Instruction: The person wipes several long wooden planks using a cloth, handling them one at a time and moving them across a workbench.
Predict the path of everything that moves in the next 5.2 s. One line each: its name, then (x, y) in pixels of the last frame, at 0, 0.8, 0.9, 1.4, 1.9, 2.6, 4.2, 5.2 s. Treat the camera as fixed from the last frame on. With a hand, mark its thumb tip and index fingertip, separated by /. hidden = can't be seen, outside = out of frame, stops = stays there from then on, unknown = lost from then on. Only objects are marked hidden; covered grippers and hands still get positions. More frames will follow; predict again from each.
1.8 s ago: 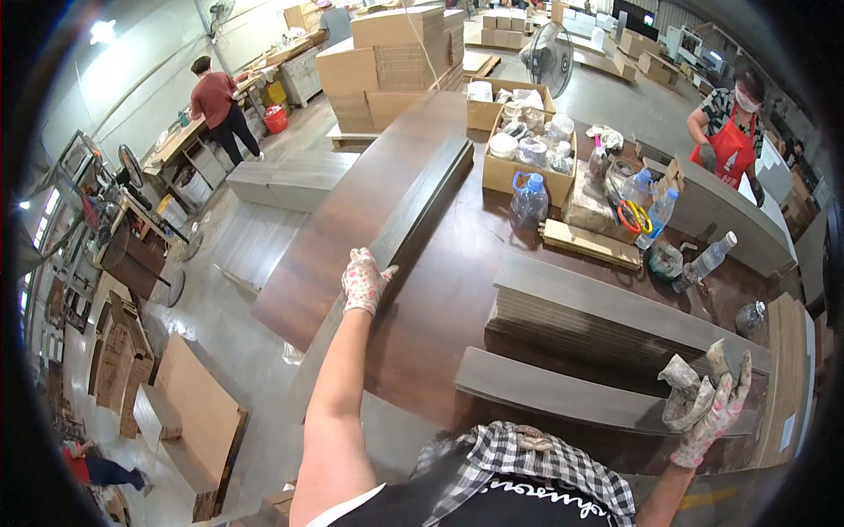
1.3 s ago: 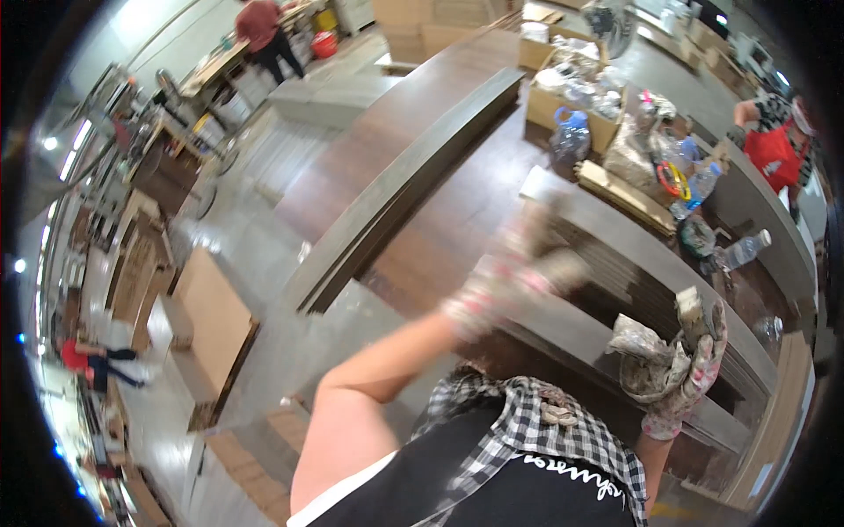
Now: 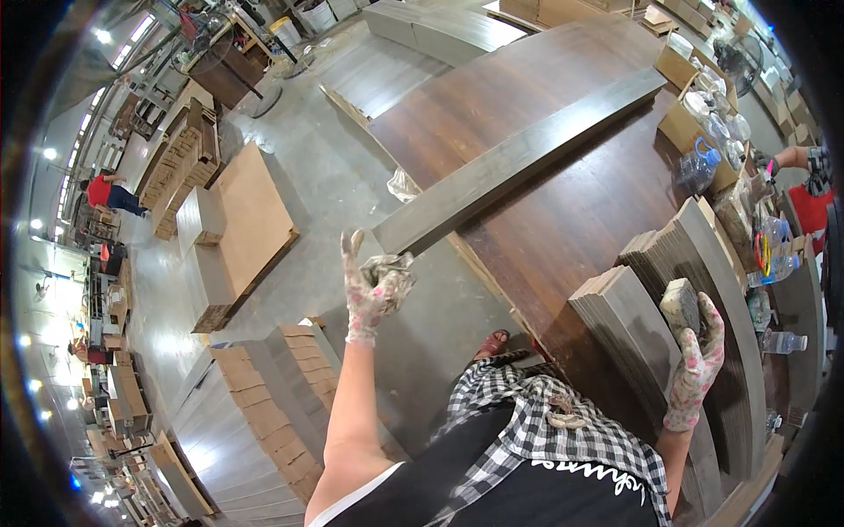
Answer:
stained crumpled cloth: (389, 278) (448, 339) (449, 337) (525, 326) (572, 333) (566, 316) (668, 439) (664, 416)
gray sanding sponge: (681, 307) (374, 237) (385, 259) (685, 306) (641, 271) (674, 309) (726, 503) (699, 521)
left hand: (396, 276)/(353, 236) (448, 338)/(454, 324) (447, 336)/(453, 322) (522, 321)/(535, 305) (581, 331)/(599, 314) (574, 320)/(588, 308) (672, 437)/(681, 427) (672, 410)/(682, 400)
right hand: (685, 332)/(704, 298) (397, 246)/(375, 229) (414, 273)/(390, 255) (691, 325)/(704, 295) (645, 299)/(662, 274) (670, 334)/(687, 318) (726, 496)/(726, 502) (689, 521)/outside

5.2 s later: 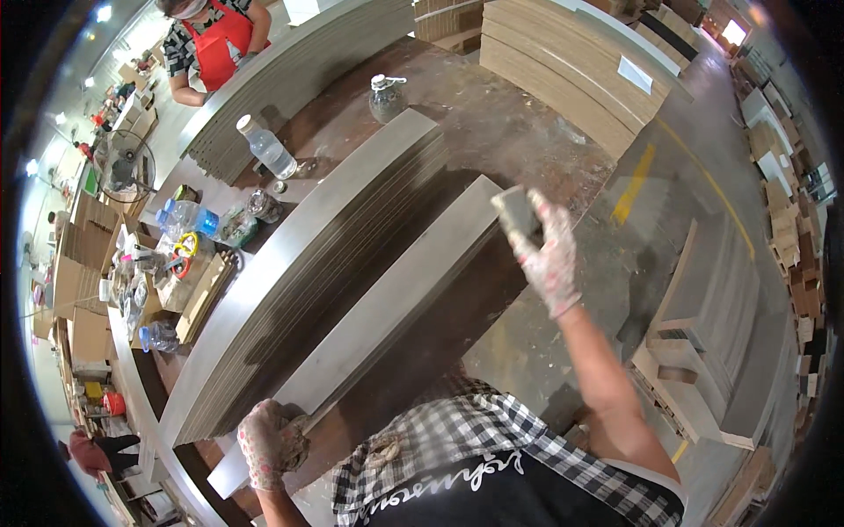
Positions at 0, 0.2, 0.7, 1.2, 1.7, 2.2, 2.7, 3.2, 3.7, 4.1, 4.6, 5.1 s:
stained crumpled cloth: (290, 437) (292, 436) (313, 486) (304, 521) (298, 524) (330, 478) (295, 404) (215, 484) (199, 499) (206, 501) (300, 414) (322, 384)
gray sanding sponge: (514, 211) (489, 236) (435, 298) (255, 478) (246, 474) (469, 278) (286, 354) (303, 343) (303, 350) (296, 358) (296, 353) (221, 499)
left hand: (287, 424)/(274, 418) (297, 423)/(286, 420) (318, 476)/(306, 470) (304, 511)/(298, 509) (289, 506)/(286, 506) (319, 464)/(310, 463) (309, 406)/(276, 391) (210, 479)/(203, 474) (196, 497)/(192, 492) (200, 491)/(198, 487) (307, 412)/(280, 393) (331, 397)/(310, 368)
right hand: (516, 232)/(534, 194) (489, 268)/(502, 224) (427, 325)/(443, 285) (272, 489)/(244, 469) (261, 485)/(240, 471) (475, 290)/(474, 261) (302, 365)/(291, 320) (314, 359)/(302, 318) (313, 366)/(303, 322) (306, 372)/(296, 323) (306, 371)/(293, 323) (239, 498)/(212, 496)

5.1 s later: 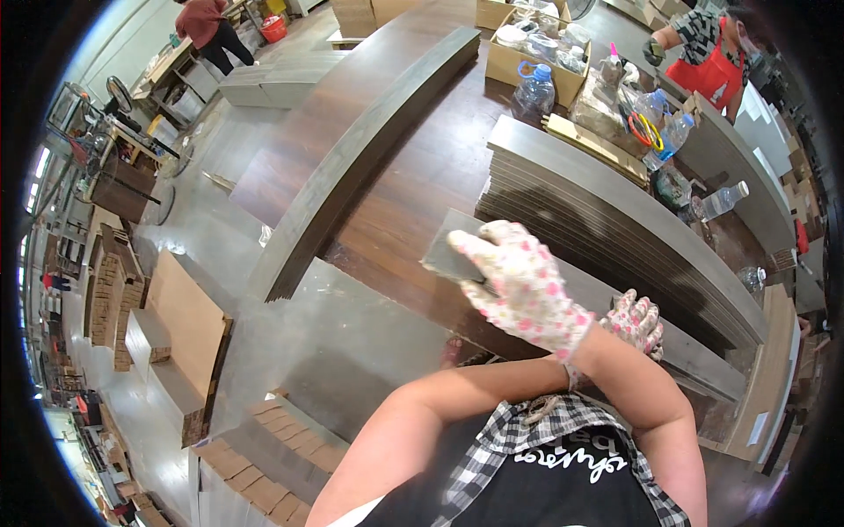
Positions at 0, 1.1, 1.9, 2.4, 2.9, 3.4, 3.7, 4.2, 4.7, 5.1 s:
stained crumpled cloth: (646, 345) (581, 312) (704, 356) (738, 402) (727, 367) (731, 416) (742, 419) (659, 376) (642, 365) (633, 360)
gray sanding sponge: (452, 250) (608, 257) (732, 332) (761, 394) (749, 353) (756, 419) (770, 414) (741, 359) (739, 382) (748, 386)
long gray wooden plank: (600, 300) (600, 300) (600, 300) (607, 329) (600, 322) (591, 318) (591, 315) (576, 317) stops
left hand: (643, 359)/(654, 329) (558, 236)/(556, 189) (610, 309)/(634, 274) (616, 347)/(643, 306) (608, 348)/(639, 307) (595, 343)/(627, 322) (628, 358)/(665, 314) (656, 378)/(664, 360) (632, 361)/(646, 340) (626, 354)/(641, 335)
right hand: (474, 285)/(458, 236) (612, 284)/(649, 263) (719, 351)/(755, 346) (754, 390)/(771, 392) (735, 362)/(754, 357) (749, 419)/(760, 433) (758, 416)/(774, 426) (731, 370)/(748, 354) (733, 388)/(742, 374) (745, 387)/(749, 384)

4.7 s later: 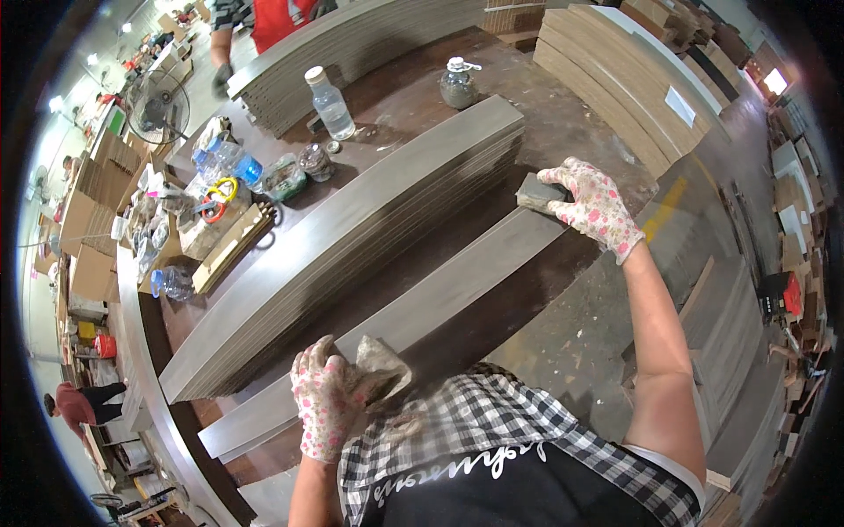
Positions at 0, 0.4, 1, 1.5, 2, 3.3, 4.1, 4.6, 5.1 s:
stained crumpled cloth: (377, 372) (367, 377) (367, 374) (351, 419) (299, 476) (355, 447) hidden hidden hidden
gray sanding sponge: (541, 194) (570, 166) (577, 230) (465, 310) (319, 412) (532, 266) (257, 398) (204, 427) (225, 411)
left hand: (364, 383)/(341, 367) (356, 381)/(333, 370) (352, 384)/(333, 367) (342, 419)/(331, 416) (291, 472)/(291, 455) (345, 448)/(348, 425) (313, 446)/(306, 438) (322, 440)/(317, 428) (318, 448)/(313, 434)
right hand: (540, 210)/(533, 183) (563, 177)/(573, 157) (573, 254)/(591, 220) (479, 326)/(491, 292) (335, 428)/(316, 409) (536, 283)/(546, 252) (273, 409)/(253, 386) (211, 431)/(198, 415) (226, 421)/(218, 401)

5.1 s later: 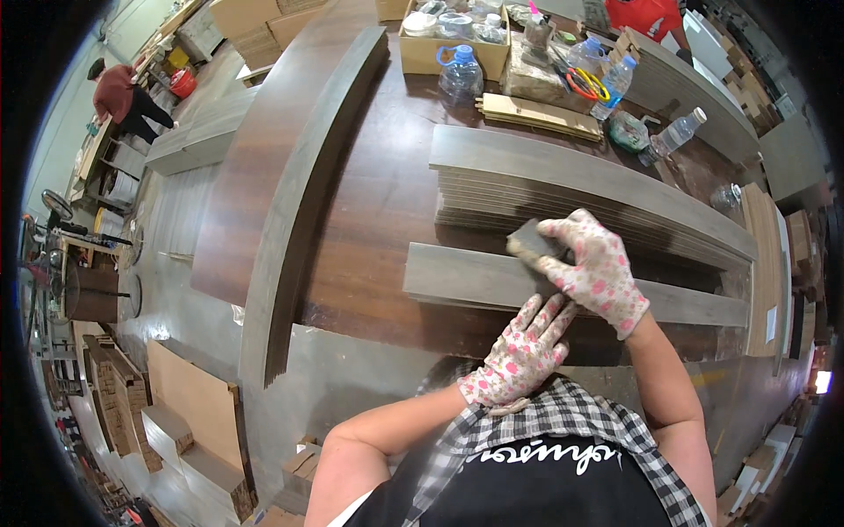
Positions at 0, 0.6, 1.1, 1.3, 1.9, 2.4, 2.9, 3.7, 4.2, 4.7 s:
stained crumpled cloth: hidden hidden hidden (539, 353) (590, 344) (670, 305) (318, 239) (540, 278) (673, 289) (695, 295)
gray sanding sponge: (534, 245) (605, 252) (651, 266) (682, 281) (753, 301) (706, 271) (709, 273) (700, 273) (699, 251) (705, 265)
left hand: (558, 353)/(564, 336) (544, 354)/(549, 344) (540, 345)/(543, 337) (537, 343)/(542, 330) (585, 326)/(592, 315) (657, 311)/(665, 280) (330, 228)/(334, 226) (530, 287)/(538, 250) (686, 278)/(676, 245) (598, 316)/(609, 269)
right hand: (522, 255)/(531, 228) (607, 275)/(618, 253) (660, 285)/(665, 266) (688, 296)/(690, 278) (751, 301)/(755, 296) (712, 287)/(721, 268) (714, 284)/(727, 271) (703, 287)/(719, 268) (697, 272)/(718, 251) (699, 285)/(729, 260)

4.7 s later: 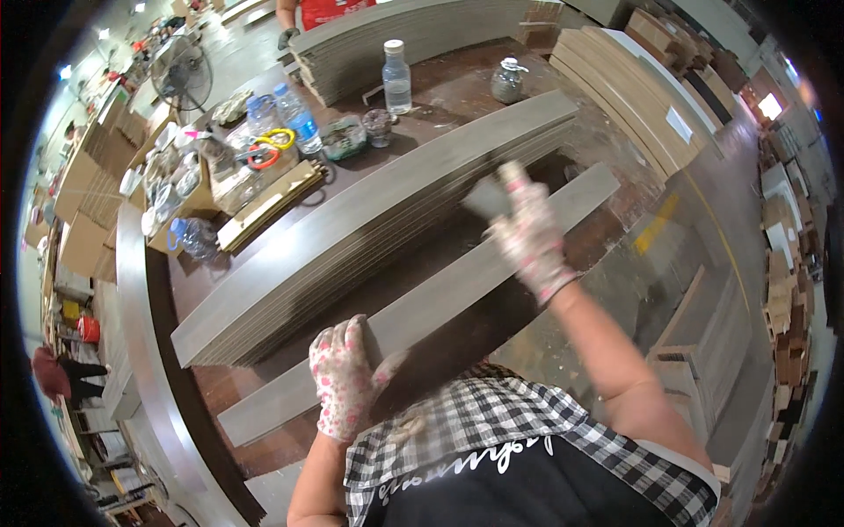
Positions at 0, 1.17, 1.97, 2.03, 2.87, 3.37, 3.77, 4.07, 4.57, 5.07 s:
stained crumpled cloth: (502, 240) (623, 182) (434, 240) (438, 247) (434, 283) (309, 350) (340, 373) (426, 310) (524, 395) (524, 379)
gray sanding sponge: (488, 199) (624, 125) (404, 151) (409, 158) (418, 197) (296, 262) (387, 251) (408, 235) (466, 230) (467, 221)
long gray wooden plank: (422, 307) (421, 312) (169, 441) (172, 439) (160, 388) (133, 327) (133, 327) (133, 327) hidden hidden
left hand: (394, 356)/(362, 316) (393, 365)/(362, 319) (182, 439)/(168, 453) (185, 436)/(174, 450) (188, 392)/(172, 406) (224, 383)/(195, 339) (282, 375)/(276, 340) (417, 386)/(402, 355) (471, 317)/(450, 291) (472, 297)/(445, 275)
right hand: (504, 222)/(513, 167) (626, 144)/(631, 130) (429, 200)/(432, 158) (437, 204)/(441, 163) (433, 224)/(450, 173) (319, 312)/(332, 244) (391, 283)/(419, 227) (437, 269)/(453, 223) (476, 240)/(484, 196) (478, 236)/(481, 193)

